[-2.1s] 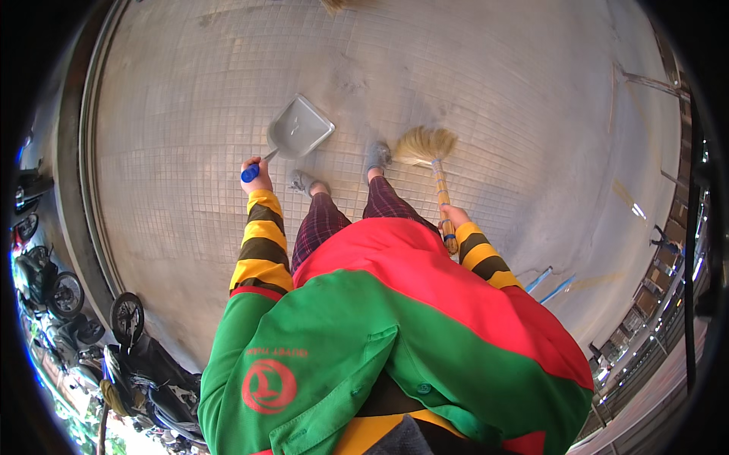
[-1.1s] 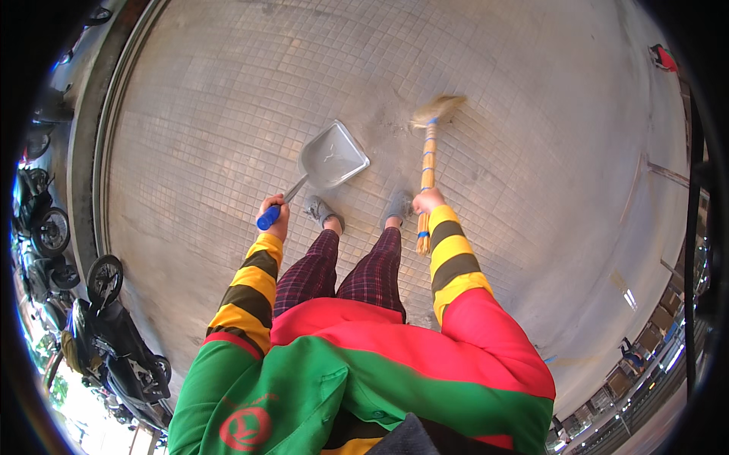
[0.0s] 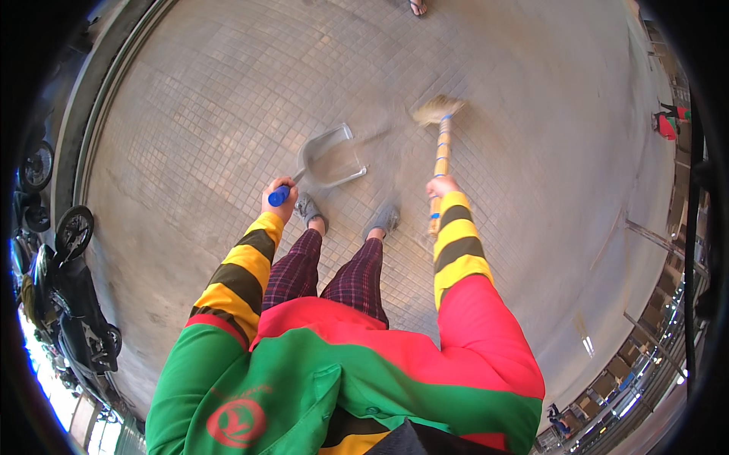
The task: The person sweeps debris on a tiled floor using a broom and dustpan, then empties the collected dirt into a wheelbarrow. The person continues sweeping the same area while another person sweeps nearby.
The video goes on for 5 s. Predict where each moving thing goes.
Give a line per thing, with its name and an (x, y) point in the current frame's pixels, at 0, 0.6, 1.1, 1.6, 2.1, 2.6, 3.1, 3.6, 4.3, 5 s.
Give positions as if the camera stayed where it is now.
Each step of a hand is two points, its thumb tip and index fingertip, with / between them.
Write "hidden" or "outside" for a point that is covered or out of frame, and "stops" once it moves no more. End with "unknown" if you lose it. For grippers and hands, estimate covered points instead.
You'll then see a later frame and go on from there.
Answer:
grey dustpan with long blue-grip handle: (326, 159) (313, 159) (317, 157) (310, 159) (335, 166) (335, 168) (337, 166) (332, 166) (331, 164) (321, 162)
straw broom with blue bands: (443, 150) (364, 211) (426, 132) (344, 206) (455, 237) (371, 224) (440, 232) (374, 213) (440, 186) (345, 221)
right hand: (430, 189)/(433, 188) (391, 298)/(398, 273) (416, 176)/(420, 170) (369, 282)/(379, 262) (428, 283)/(433, 276) (360, 280)/(362, 278) (420, 312)/(428, 296) (358, 261)/(361, 259) (423, 236)/(429, 223) (337, 296)/(347, 280)

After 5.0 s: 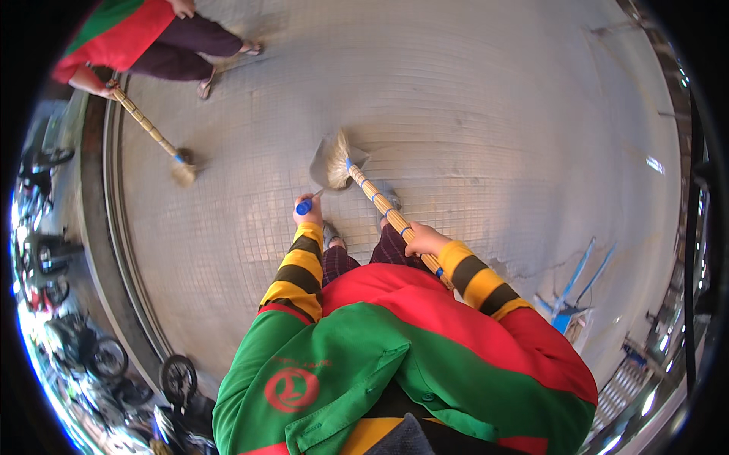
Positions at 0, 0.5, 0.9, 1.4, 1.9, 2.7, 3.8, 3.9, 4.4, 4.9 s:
grey dustpan with long blue-grip handle: (323, 169) (310, 201) (281, 231) (276, 230) (311, 224) (345, 242) (363, 225) (364, 222) (372, 212) (368, 216)
straw broom with blue bands: (372, 193) (362, 187) (319, 171) (375, 200) (375, 165) (382, 179) (418, 199) (426, 205) (491, 191) (423, 229)
left hand: (316, 196)/(312, 196) (262, 246)/(259, 241) (221, 285)/(224, 281) (219, 281)/(223, 279) (239, 288)/(241, 282) (281, 300)/(280, 297) (306, 259)/(303, 259) (308, 254)/(306, 254) (340, 238)/(335, 239) (355, 237)/(348, 239)
right hand: (410, 251)/(410, 235) (396, 262)/(395, 253) (329, 198)/(332, 203) (386, 248)/(386, 255) (378, 193)/(373, 204) (392, 212)/(394, 219) (442, 233)/(439, 242) (456, 240)/(451, 247) (491, 242)/(492, 241) (445, 279)/(445, 275)

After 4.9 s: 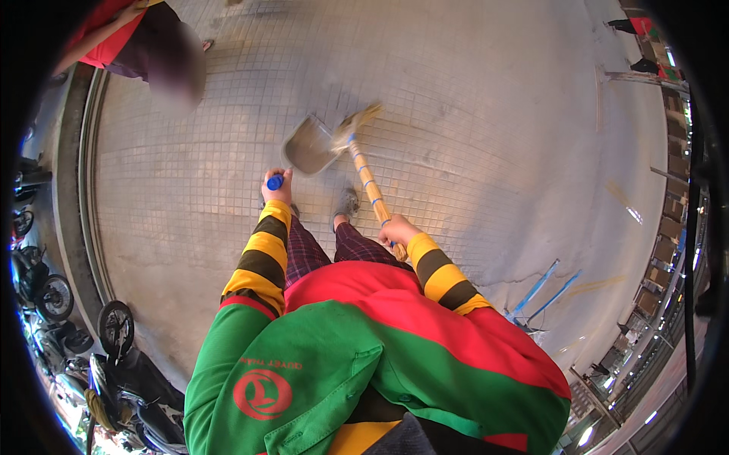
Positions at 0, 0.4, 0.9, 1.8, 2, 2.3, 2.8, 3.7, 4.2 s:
grey dustpan with long blue-grip handle: (308, 150) (295, 152) (301, 152) (275, 167) (272, 163) (271, 167) (305, 205) (506, 342) (541, 377)
straw broom with blue bands: (366, 175) (368, 165) (364, 148) (370, 122) (331, 160) (314, 221) (384, 315) (389, 392) (385, 379)
left hand: (289, 170)/(281, 172) (287, 168)/(280, 169) (283, 167)/(276, 168) (248, 191)/(244, 193) (245, 187)/(240, 189) (241, 186)/(240, 186) (272, 180)/(265, 179) (560, 305)/(551, 299) (615, 358)/(609, 354)
right hand: (382, 237)/(384, 233) (435, 259)/(432, 240) (391, 205)/(392, 197) (383, 182)/(388, 176) (355, 227)/(359, 223) (342, 286)/(343, 279) (348, 368)/(350, 357) (385, 387)/(383, 387) (384, 363)/(382, 361)

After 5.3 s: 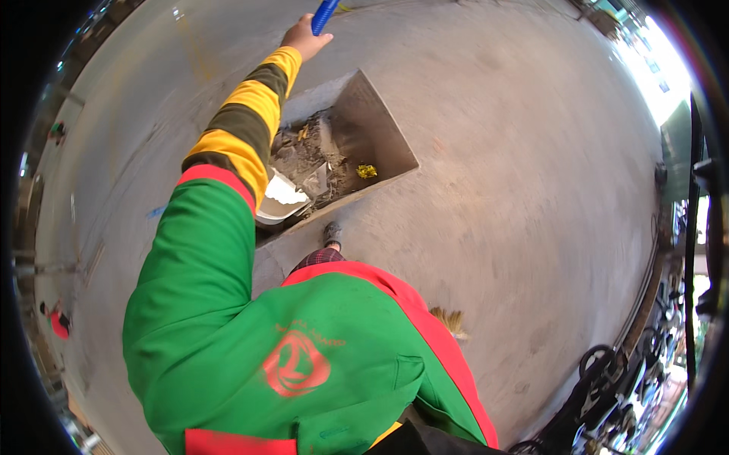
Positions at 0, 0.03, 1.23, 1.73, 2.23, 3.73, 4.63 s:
grey dustpan with long blue-grip handle: (279, 201) (282, 199) (241, 223) (207, 301) (244, 447) outside outside
straw broom with blue bands: (449, 323) (449, 323) (458, 295) hidden hidden outside outside
left hand: (326, 36)/(308, 22) (340, 35)/(323, 20) (243, 37)/(223, 26) (116, 330)/(109, 330) outside outside outside
right hand: (445, 328)/(443, 331) (443, 328)/(441, 331) (458, 290)/(457, 290) (415, 250)/(413, 251) (330, 296)/(328, 298) outside outside

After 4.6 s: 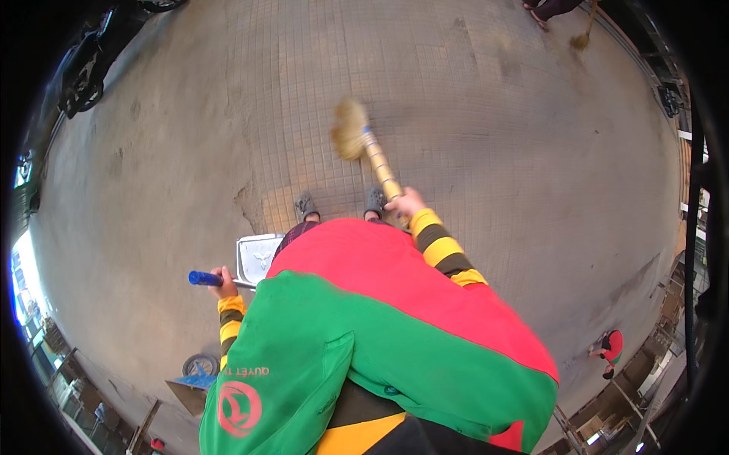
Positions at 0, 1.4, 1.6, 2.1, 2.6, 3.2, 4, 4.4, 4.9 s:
grey dustpan with long blue-grip handle: (256, 259) (270, 263) (276, 265) (268, 257) (261, 247) (248, 215) (287, 150) (423, 57) outside
straw broom with blue bands: (375, 154) (479, 179) (432, 188) (530, 173) (429, 128) (408, 79) (380, 15) (604, 77) hidden
left hand: (225, 266)/(226, 270) (249, 254)/(251, 260) (248, 251)/(250, 258) (251, 255)/(252, 260) (255, 251)/(254, 255) (225, 212)/(227, 218) (215, 142)/(217, 154) (271, 12)/(270, 32) outside
right hand: (390, 207)/(400, 196) (515, 286)/(512, 267) (490, 273)/(486, 257) (533, 239)/(535, 236) (497, 231)/(486, 211) (437, 136)/(442, 134) (455, 82)/(447, 65) (634, 140)/(627, 141) unknown

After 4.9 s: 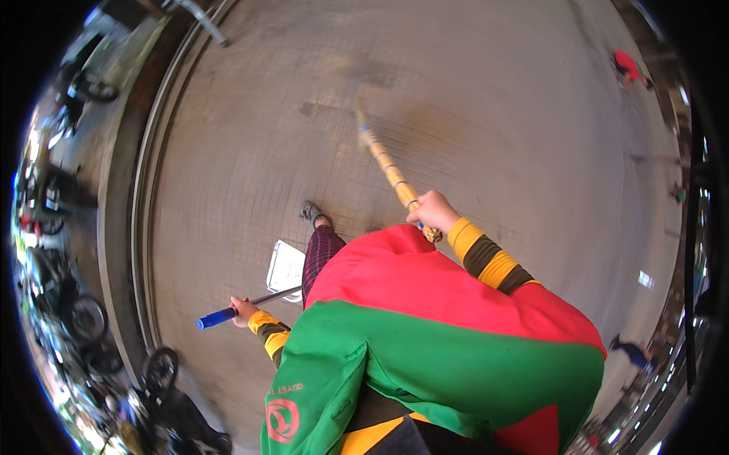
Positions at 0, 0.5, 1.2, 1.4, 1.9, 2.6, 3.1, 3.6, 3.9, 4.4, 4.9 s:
grey dustpan with long blue-grip handle: (286, 272) (242, 181) (240, 175) (242, 157) (295, 119) (228, 89) (271, 85) (326, 50) (365, 44) (377, 35) (358, 40)
straw broom with blue bands: (388, 167) (312, 129) (430, 143) (429, 152) (424, 153) (454, 138) (457, 142) (380, 290) (438, 203) (467, 76) (430, 216)
left hand: (232, 297)/(236, 299) (183, 191)/(186, 195) (217, 145)/(218, 151) (227, 126)/(229, 132) (242, 106)/(242, 111) (245, 100)/(241, 107) (271, 56)/(268, 62) (321, 25)/(316, 29) outside outside (356, 18)/(349, 20)
right hand: (410, 219)/(417, 214) (333, 173)/(337, 171) (434, 211)/(436, 209) (430, 205)/(431, 205) (427, 209)/(431, 211) (460, 191)/(463, 193) (420, 245)/(436, 238) (339, 284)/(338, 288) (390, 212)/(391, 211) (426, 113)/(437, 118) (385, 213)/(395, 222)

